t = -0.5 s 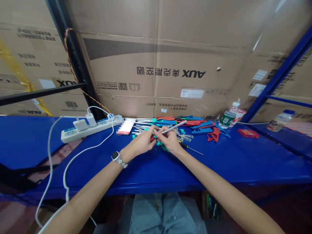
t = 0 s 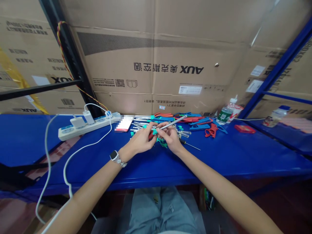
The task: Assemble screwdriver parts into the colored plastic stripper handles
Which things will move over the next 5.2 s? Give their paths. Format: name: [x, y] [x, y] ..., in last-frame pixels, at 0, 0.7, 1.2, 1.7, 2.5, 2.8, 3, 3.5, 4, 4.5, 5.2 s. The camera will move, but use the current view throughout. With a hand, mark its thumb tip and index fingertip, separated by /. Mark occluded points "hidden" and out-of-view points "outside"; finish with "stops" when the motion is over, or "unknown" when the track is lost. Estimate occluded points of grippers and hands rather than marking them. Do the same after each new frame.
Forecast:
red long-nozzle lighter: [159, 131] [160, 127] [157, 127] [152, 146] [164, 149] [159, 150] stops
black and yellow screwdriver: [184, 143] [184, 143] [184, 143] [184, 143] [178, 137] [175, 126] [173, 116] [166, 124] [161, 127] [170, 123] [171, 122]
left hand: [157, 136]/[159, 128] [161, 102]/[158, 114] [152, 107]/[157, 118] [155, 149]/[150, 145] [167, 151]/[160, 147] [159, 141]/[159, 140] [159, 137]/[159, 139] [152, 129]/[152, 131] [149, 131]/[150, 133] [148, 137]/[152, 135] [154, 135]/[153, 136]
right hand: [157, 129]/[159, 129] [156, 132]/[158, 134] [160, 131]/[162, 129] [162, 149]/[158, 146] [177, 141]/[174, 135] [172, 129]/[172, 123] [168, 117]/[172, 113] [161, 124]/[165, 122] [158, 128]/[163, 126] [165, 121]/[171, 121] [167, 120]/[171, 119]

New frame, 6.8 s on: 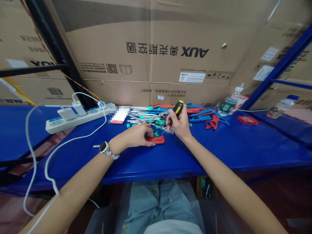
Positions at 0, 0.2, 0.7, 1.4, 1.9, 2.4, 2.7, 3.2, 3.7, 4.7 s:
red long-nozzle lighter: [153, 140] [151, 139] [150, 138] [150, 138] [142, 139] stops
black and yellow screwdriver: [176, 110] [175, 111] [172, 113] [169, 113] [166, 113] [162, 111] [158, 110] [163, 112] [161, 112] [164, 113]
left hand: [155, 144]/[151, 141] [152, 143]/[148, 140] [152, 142]/[148, 140] [152, 142]/[148, 139] [156, 127]/[154, 123] [166, 112]/[166, 107] [168, 108]/[163, 102] [171, 106]/[166, 103] [170, 105]/[163, 104] [173, 108]/[162, 104]
right hand: [169, 108]/[173, 106] [167, 110]/[171, 109] [163, 113]/[169, 111] [158, 117]/[165, 111] [156, 116]/[162, 111] [154, 119]/[158, 114] [154, 121]/[161, 121] stops

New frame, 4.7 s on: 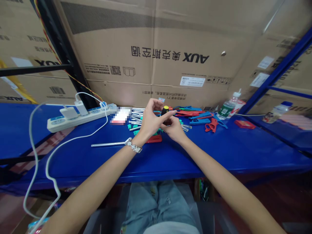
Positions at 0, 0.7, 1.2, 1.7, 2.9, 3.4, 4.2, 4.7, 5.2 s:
red long-nozzle lighter: [150, 140] [150, 140] [149, 138] [153, 139] [155, 139] [151, 138] [150, 137] [159, 109] [160, 107]
black and yellow screwdriver: [165, 115] [162, 113] [166, 115] [162, 115] [167, 116] [170, 117] [173, 137] [168, 138] [168, 138]
left hand: [175, 110]/[164, 106] [169, 108]/[171, 110] [157, 140]/[154, 136] [158, 141]/[157, 140] [158, 141]/[157, 140] [154, 142]/[152, 137] [147, 141]/[146, 136] [148, 109]/[150, 109] [146, 107]/[149, 107]
right hand: [155, 123]/[161, 124] [157, 122]/[159, 122] [155, 123]/[160, 117] [155, 124]/[164, 121] [154, 122]/[162, 121] [165, 124]/[170, 129] [164, 138]/[166, 131] [167, 114]/[165, 108] [167, 108]/[166, 104]

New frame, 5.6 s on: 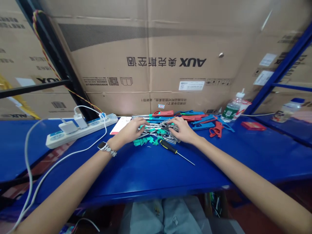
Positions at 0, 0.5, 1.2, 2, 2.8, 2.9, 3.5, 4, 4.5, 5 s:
black and yellow screwdriver: [172, 149] [172, 149] [172, 149] [172, 149] [172, 149] [172, 149] [172, 143] [173, 140] [167, 146] [167, 146]
blue plastic handle shell: hidden hidden [191, 110] [173, 118] [155, 149] [155, 150] [158, 153] stops
left hand: [146, 125]/[150, 126] [178, 117]/[179, 116] [182, 108]/[182, 108] [168, 125]/[170, 123] [150, 151]/[150, 144] [150, 153]/[151, 146] [156, 157]/[154, 150] [151, 149]/[152, 144] [149, 128]/[149, 129] [148, 121]/[147, 122]
right hand: [171, 128]/[167, 125] [191, 120]/[188, 116] [196, 111]/[192, 110] [175, 117]/[175, 117] [166, 152]/[171, 143] [166, 152]/[171, 143] [168, 144]/[169, 140] [171, 142]/[171, 138] [169, 136]/[170, 135] [163, 129]/[163, 129]

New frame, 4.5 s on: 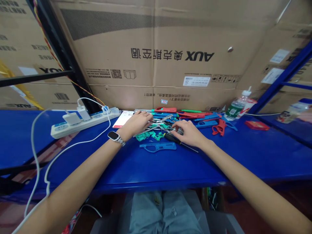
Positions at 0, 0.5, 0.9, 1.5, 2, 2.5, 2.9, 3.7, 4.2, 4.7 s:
metal tube with clear fuel tank: hidden [157, 116] [158, 116] [155, 125] [155, 123] [155, 122] [155, 125] [159, 127] [157, 130] [155, 129]
left hand: [152, 123]/[151, 124] [151, 116]/[150, 116] [148, 115]/[150, 112] [149, 116]/[156, 111] [157, 122]/[156, 119] [152, 122]/[155, 121] [155, 127]/[159, 124] [155, 129]/[162, 127] [151, 128]/[154, 128] [149, 125]/[150, 128]
right hand: [171, 132]/[172, 131] [165, 124]/[165, 125] [166, 122]/[167, 120] [163, 128]/[163, 127] [156, 117]/[158, 121] [157, 120]/[161, 123] [158, 127]/[156, 127] [158, 128]/[160, 129] [164, 136]/[163, 129] [163, 130]/[164, 130]

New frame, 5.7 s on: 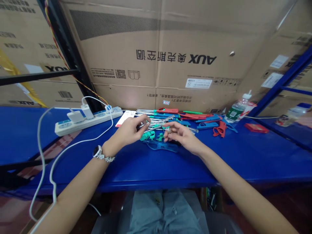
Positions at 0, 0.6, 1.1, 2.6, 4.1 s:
metal tube with clear fuel tank: [157, 127] [153, 138] [153, 141] [158, 143] [161, 144]
left hand: [150, 125]/[150, 126] [151, 138]/[148, 139] [148, 140]/[148, 142] [156, 144]/[155, 146] [156, 146]/[155, 148]
right hand: [165, 136]/[162, 128] [164, 147]/[162, 142] [163, 145]/[161, 145] [159, 144]/[159, 146] [166, 145]/[161, 142]

